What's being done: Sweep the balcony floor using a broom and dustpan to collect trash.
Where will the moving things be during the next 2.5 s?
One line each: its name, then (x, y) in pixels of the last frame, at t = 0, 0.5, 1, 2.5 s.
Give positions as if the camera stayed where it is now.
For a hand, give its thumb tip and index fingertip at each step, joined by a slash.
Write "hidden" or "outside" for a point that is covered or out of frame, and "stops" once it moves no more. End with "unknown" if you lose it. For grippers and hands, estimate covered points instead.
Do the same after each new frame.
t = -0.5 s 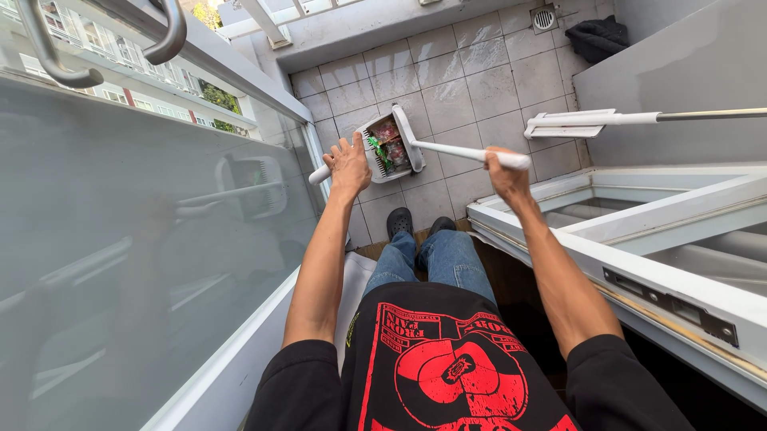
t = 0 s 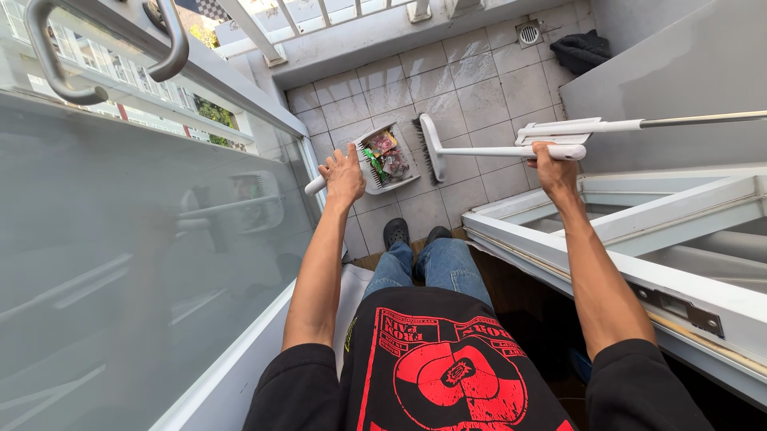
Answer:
white long-handled broom: (465, 151) (495, 164) (477, 181) (480, 176)
right hand: (537, 142)/(531, 144) (531, 160)/(531, 167) (500, 189)/(501, 188) (502, 189)/(503, 182)

